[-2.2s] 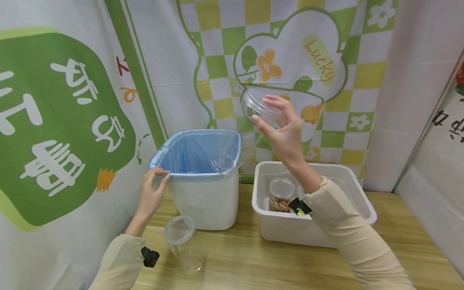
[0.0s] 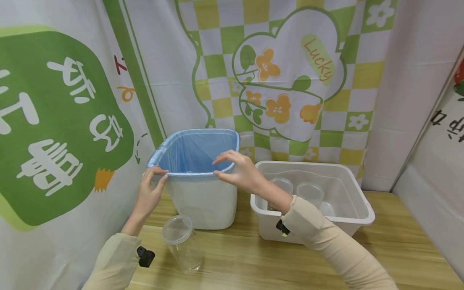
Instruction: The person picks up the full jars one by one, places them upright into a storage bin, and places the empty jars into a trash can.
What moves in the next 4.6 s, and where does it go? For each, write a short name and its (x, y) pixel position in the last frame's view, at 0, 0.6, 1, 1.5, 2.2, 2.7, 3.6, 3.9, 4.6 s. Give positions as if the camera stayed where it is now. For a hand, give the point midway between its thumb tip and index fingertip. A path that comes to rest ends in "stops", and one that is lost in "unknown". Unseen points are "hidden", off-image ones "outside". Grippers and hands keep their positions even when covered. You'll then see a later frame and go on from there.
right hand: (209, 169) (204, 192) (199, 206) (190, 222) (179, 234) (177, 237) (180, 240) (182, 239) (189, 232)

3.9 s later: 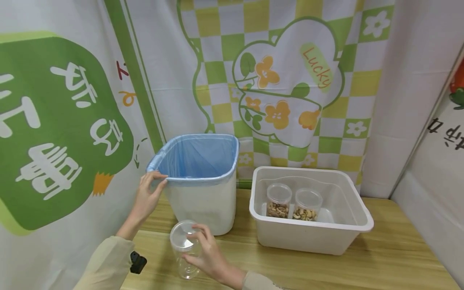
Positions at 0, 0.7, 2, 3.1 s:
empty clear plastic jar: (187, 249) (191, 247) (218, 219) (232, 147)
right hand: (181, 244) (187, 237) (224, 205) (256, 135)

